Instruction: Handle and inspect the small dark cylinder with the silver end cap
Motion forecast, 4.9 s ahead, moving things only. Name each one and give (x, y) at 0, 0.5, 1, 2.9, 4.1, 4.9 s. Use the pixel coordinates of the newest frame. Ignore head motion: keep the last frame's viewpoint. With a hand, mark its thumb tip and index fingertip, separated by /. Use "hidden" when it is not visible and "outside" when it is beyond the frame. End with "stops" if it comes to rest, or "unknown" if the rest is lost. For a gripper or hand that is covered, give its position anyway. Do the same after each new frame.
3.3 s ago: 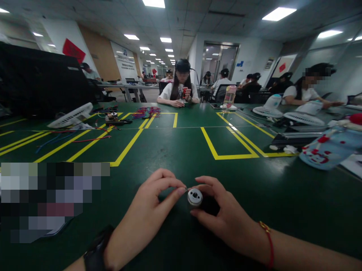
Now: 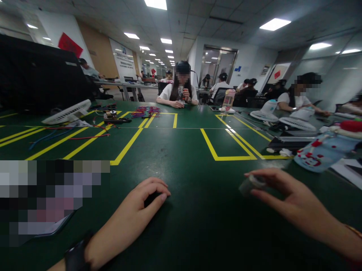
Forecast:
small dark cylinder with silver end cap: (251, 185) (196, 204) (200, 202) (289, 187) hidden (199, 198)
tiny metal gear: hidden (195, 200) (189, 202) hidden hidden (199, 190)
left hand: (167, 194)/(171, 197) (187, 197)/(196, 197) (185, 199)/(189, 203) (166, 186)/(169, 184) (166, 186)/(169, 186) (196, 192)/(202, 194)
right hand: (258, 193)/(253, 175) (195, 224)/(195, 189) (204, 216)/(199, 195) (302, 175)/(301, 177) unknown

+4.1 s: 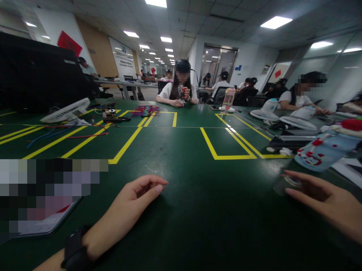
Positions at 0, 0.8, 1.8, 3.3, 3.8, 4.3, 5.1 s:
small dark cylinder with silver end cap: hidden (198, 197) (263, 181) (282, 186) (240, 188) (197, 200) (199, 202)
tiny metal gear: hidden (198, 189) (191, 203) hidden hidden (197, 196) (189, 207)
left hand: (164, 185)/(168, 185) (195, 191)/(202, 193) (161, 189)/(164, 185) (161, 188)/(164, 185) (162, 190)/(165, 185) (191, 199)/(198, 195) (187, 206)/(192, 206)

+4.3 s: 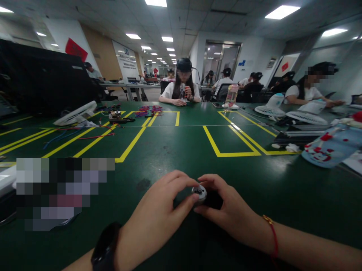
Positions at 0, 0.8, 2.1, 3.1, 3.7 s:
small dark cylinder with silver end cap: (200, 195) (201, 197) (292, 181) (292, 181) (198, 198)
tiny metal gear: (199, 191) (193, 202) hidden hidden (197, 194)
left hand: (193, 194)/(200, 190) (190, 202)/(195, 201) (163, 198)/(170, 197) (163, 198)/(170, 198) (167, 198)/(173, 189)
right hand: (200, 211)/(198, 181) (203, 212)/(197, 186) (275, 170)/(266, 164) unknown

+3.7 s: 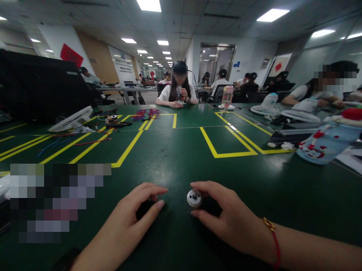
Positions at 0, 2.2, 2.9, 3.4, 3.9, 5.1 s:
small dark cylinder with silver end cap: (194, 200) (285, 183) (285, 183) (285, 183) (244, 186) (196, 201)
tiny metal gear: (194, 196) hidden hidden hidden hidden (188, 209)
left hand: (163, 201)/(170, 192) (152, 188)/(154, 189) (150, 189)/(154, 190) (151, 189)/(154, 191) (152, 188)/(155, 191) (187, 208)/(188, 210)

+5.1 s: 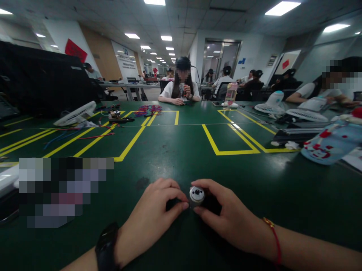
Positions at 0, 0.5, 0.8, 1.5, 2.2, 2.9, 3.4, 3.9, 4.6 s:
small dark cylinder with silver end cap: (196, 196) (284, 179) (284, 179) (284, 179) (284, 179) (283, 179) (194, 198) (195, 198) (198, 197)
tiny metal gear: (188, 204) (187, 204) (187, 204) hidden hidden hidden hidden hidden (190, 186)
left hand: (187, 203)/(188, 205) (152, 193)/(155, 190) (157, 192)/(159, 192) (157, 196)/(162, 196) (157, 197)/(161, 197) (158, 197)/(163, 199) (169, 198)/(175, 193) (196, 192)/(201, 196) (188, 188)/(192, 192)
right hand: (199, 210)/(191, 186) (285, 186)/(283, 167) (236, 199)/(229, 180) (298, 172)/(293, 172) (294, 173)/(285, 166) (289, 181)/(288, 171) (198, 210)/(194, 192) (192, 213)/(191, 189) (198, 212)/(195, 191)

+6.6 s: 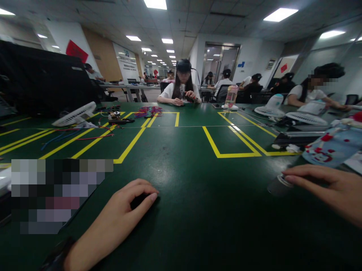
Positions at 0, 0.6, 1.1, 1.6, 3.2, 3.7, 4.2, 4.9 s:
small dark cylinder with silver end cap: (281, 185) (249, 188) (196, 200) (200, 201) (284, 187) (284, 187) (275, 185) (198, 202)
tiny metal gear: hidden hidden (197, 195) (190, 206) hidden (290, 177) hidden hidden
left hand: (157, 195)/(161, 197) (158, 195)/(161, 199) (186, 201)/(193, 195) (186, 205)/(190, 204) (159, 206)/(162, 206) (158, 206)/(162, 205) (159, 207)/(162, 207) (193, 200)/(200, 198)
right hand: (292, 177)/(285, 174) (254, 194)/(251, 177) (198, 217)/(197, 190) (203, 215)/(199, 193) unknown

